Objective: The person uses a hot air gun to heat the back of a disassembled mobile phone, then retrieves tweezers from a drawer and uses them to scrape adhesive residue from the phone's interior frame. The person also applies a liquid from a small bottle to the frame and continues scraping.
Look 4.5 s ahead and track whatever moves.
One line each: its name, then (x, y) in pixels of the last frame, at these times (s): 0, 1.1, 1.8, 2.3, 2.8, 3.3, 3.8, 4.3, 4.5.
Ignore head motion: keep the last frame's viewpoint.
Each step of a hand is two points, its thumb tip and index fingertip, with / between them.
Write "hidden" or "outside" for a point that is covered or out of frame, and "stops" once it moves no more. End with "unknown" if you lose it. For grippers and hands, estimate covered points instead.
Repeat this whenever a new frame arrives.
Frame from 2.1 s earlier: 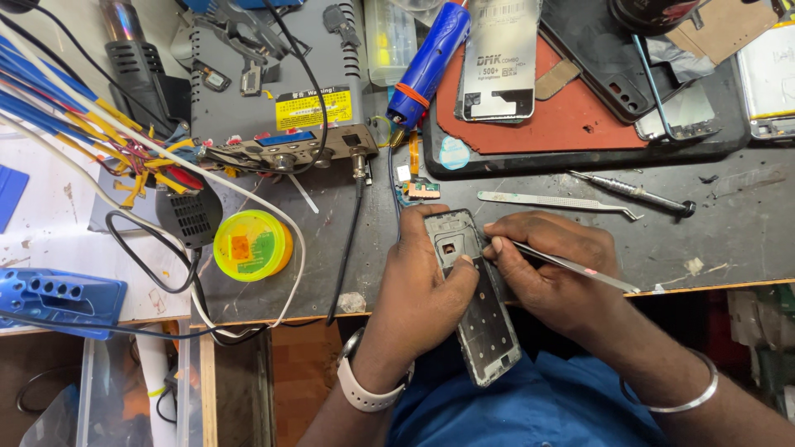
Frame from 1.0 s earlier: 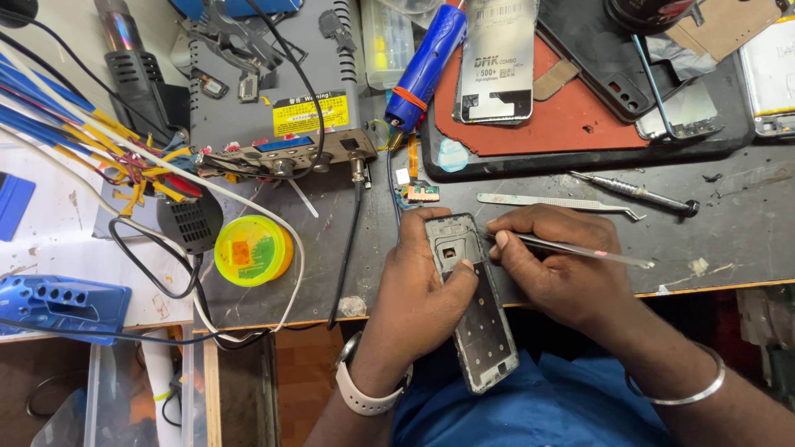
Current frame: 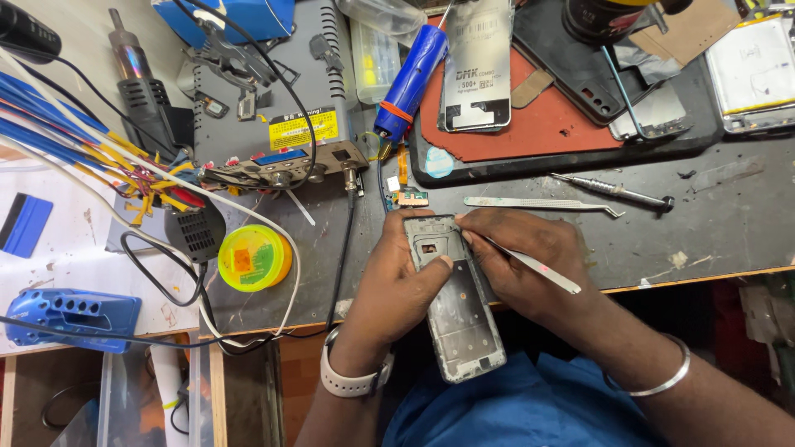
disassembled phone frame: (455, 298) (447, 314) (429, 278) (430, 287) stops
straight metal scraping tool: (524, 258) (547, 253) (564, 276) (607, 293) (600, 293) (601, 291) (601, 292) (566, 271) (587, 274)
left hand: (448, 260)/(436, 216) (455, 280)/(459, 228) (478, 347)/(372, 240) (467, 301)/(411, 253) (479, 306)/(408, 246) (487, 309)/(411, 244) (489, 308)/(415, 245) (486, 300)/(416, 248) (480, 300)/(411, 248)
right hand: (473, 238)/(465, 219) (487, 240)/(485, 216) (509, 250)/(505, 235) (540, 268)/(539, 246) (531, 278)/(534, 264) (531, 277)/(535, 265) (531, 277)/(537, 266) (511, 256)/(509, 244) (519, 264)/(518, 251)

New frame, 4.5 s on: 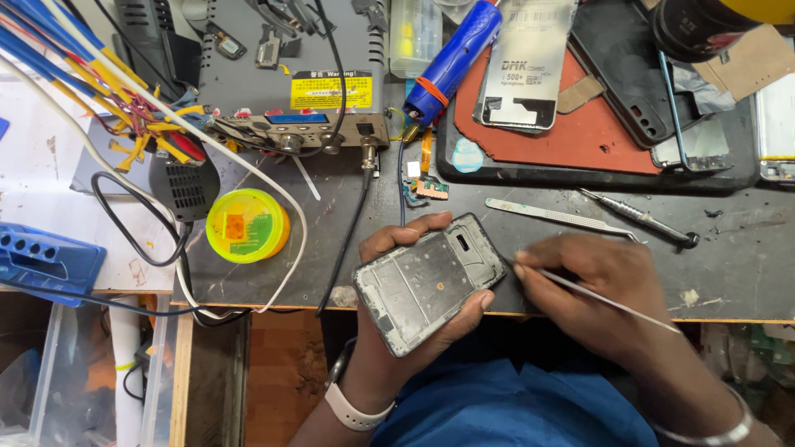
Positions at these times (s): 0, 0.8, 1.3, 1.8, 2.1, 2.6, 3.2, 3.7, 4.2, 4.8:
disassembled phone frame: (429, 283) (435, 291) (438, 287) (434, 284) (432, 282) (433, 284) (436, 288) (438, 290) (444, 295) (445, 300)
straight metal scraping tool: (594, 294) (623, 326) (602, 312) (604, 335) (581, 298) (600, 326) (612, 345) (619, 358) (633, 358) (664, 355)
left hand: (485, 306)/(421, 239) (491, 312)/(426, 249) (500, 312)/(432, 234) (491, 300)/(431, 233) (492, 298)/(430, 232) (490, 303)/(431, 231) (493, 311)/(435, 237) (495, 313)/(437, 239) (500, 322)/(442, 243) (504, 327)/(448, 249)
right hand: (524, 273)/(525, 259) (528, 285)/(532, 268) (513, 271)/(516, 253) (535, 295)/(542, 286) (513, 264)/(518, 255) (526, 274)/(532, 267) (533, 282)/(541, 272) (530, 286)/(539, 276) (535, 284)/(547, 274) (545, 285)/(556, 279)

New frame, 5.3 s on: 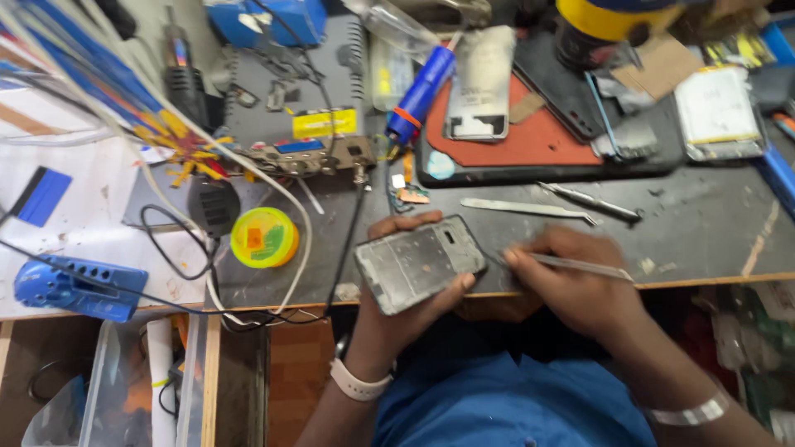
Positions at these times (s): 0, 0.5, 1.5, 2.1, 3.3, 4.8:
disassembled phone frame: (420, 264) (421, 266) (424, 290) (445, 258) (417, 265) (419, 296)
straight metal scraping tool: (565, 263) (554, 265) (679, 217) hidden (690, 212) (690, 212)
small clear spray bottle: (395, 27) (395, 27) (395, 27) (395, 27) (361, 28) (525, 320)
left hand: (470, 282)/(419, 223) (472, 287)/(425, 227) (478, 309)/(425, 249) (494, 296)/(449, 244) (467, 291)/(421, 234) (467, 329)/(415, 260)
right hand: (505, 253)/(519, 251) (503, 258)/(513, 257) (707, 240)/(718, 226) (516, 281)/(511, 260) (358, 57)/(353, 1) (509, 331)/(507, 277)

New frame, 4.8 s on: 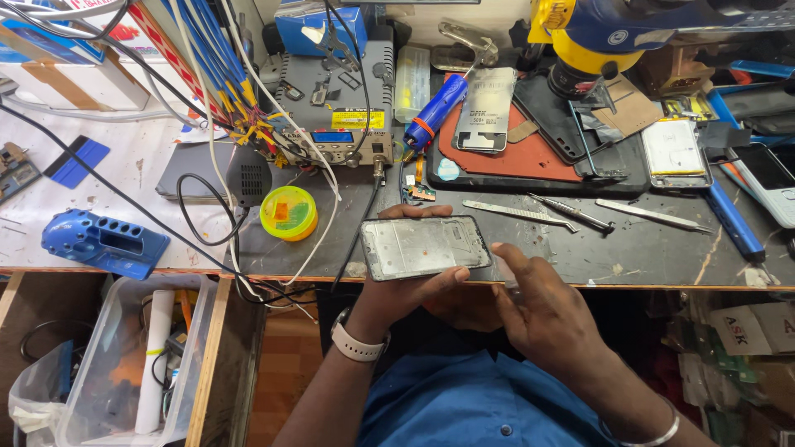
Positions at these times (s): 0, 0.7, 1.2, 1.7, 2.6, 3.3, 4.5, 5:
disassembled phone frame: (425, 246) (426, 252) (449, 270) (467, 291) (481, 305) (450, 283) (416, 254) (422, 257)
small clear spray bottle: (512, 286) (554, 305) (533, 306) (534, 306) (529, 294) (558, 281) (674, 250) (674, 250)
left hand: (464, 277)/(424, 215) (465, 282)/(425, 222) (494, 305)/(449, 232) (520, 316)/(466, 243) (528, 339)/(487, 258) (494, 308)/(450, 241) (459, 274)/(418, 221) (464, 279)/(418, 224)
right hand: (498, 294)/(500, 241) (588, 262)/(545, 291) (539, 272)/(528, 303) (545, 275)/(532, 304) (545, 276)/(539, 308) (573, 278)/(567, 288) (651, 289)/(668, 284) (535, 236)/(528, 216)

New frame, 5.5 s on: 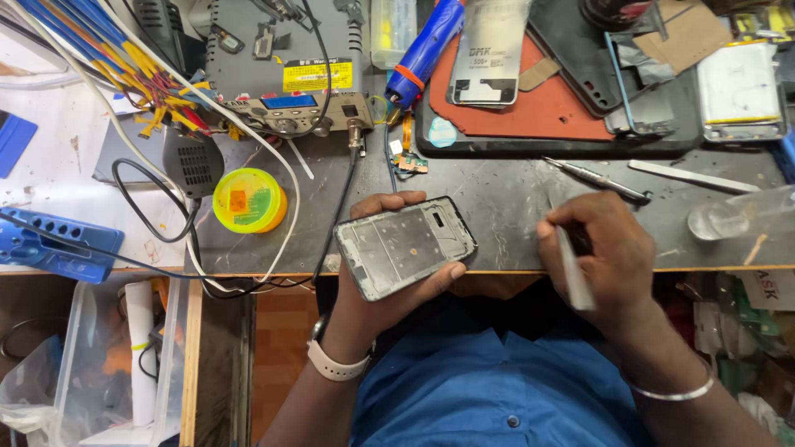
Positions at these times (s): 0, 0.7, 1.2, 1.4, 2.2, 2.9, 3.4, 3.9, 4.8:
curved-tip metal tweezers: (569, 258) (562, 264) (534, 260) (565, 260) (548, 267) (544, 262) (545, 269) (539, 236) (552, 240)
right hand: (544, 229)/(557, 223) (525, 256)/(529, 249) (514, 249)/(519, 240) (522, 255)/(521, 243) (513, 262)/(514, 253) (506, 254)/(507, 244) (509, 259)/(510, 246) (506, 236)/(506, 231) (505, 222)/(501, 224)

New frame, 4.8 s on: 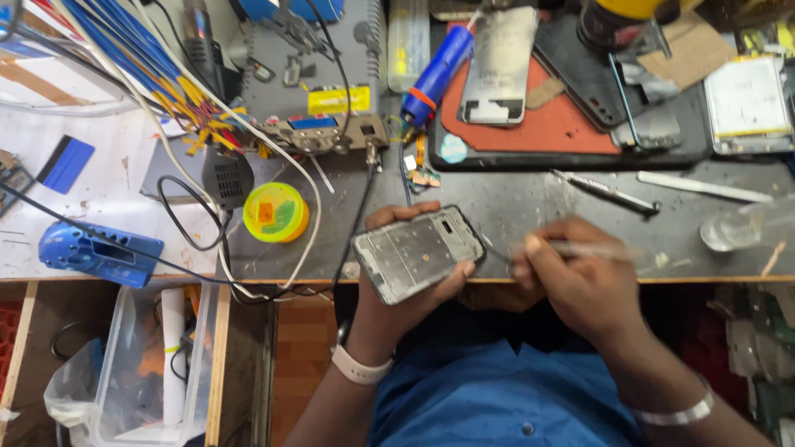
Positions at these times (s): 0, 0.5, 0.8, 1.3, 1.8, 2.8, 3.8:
curved-tip metal tweezers: (571, 250) (561, 246) (557, 253) (566, 264) (547, 228) (577, 247) (627, 228)
right hand: (524, 233)/(521, 235) (520, 236)/(519, 241) (513, 235)/(510, 238) (516, 239)/(516, 241) (516, 230)/(516, 232) (531, 227)/(528, 234) (567, 221)/(569, 207)

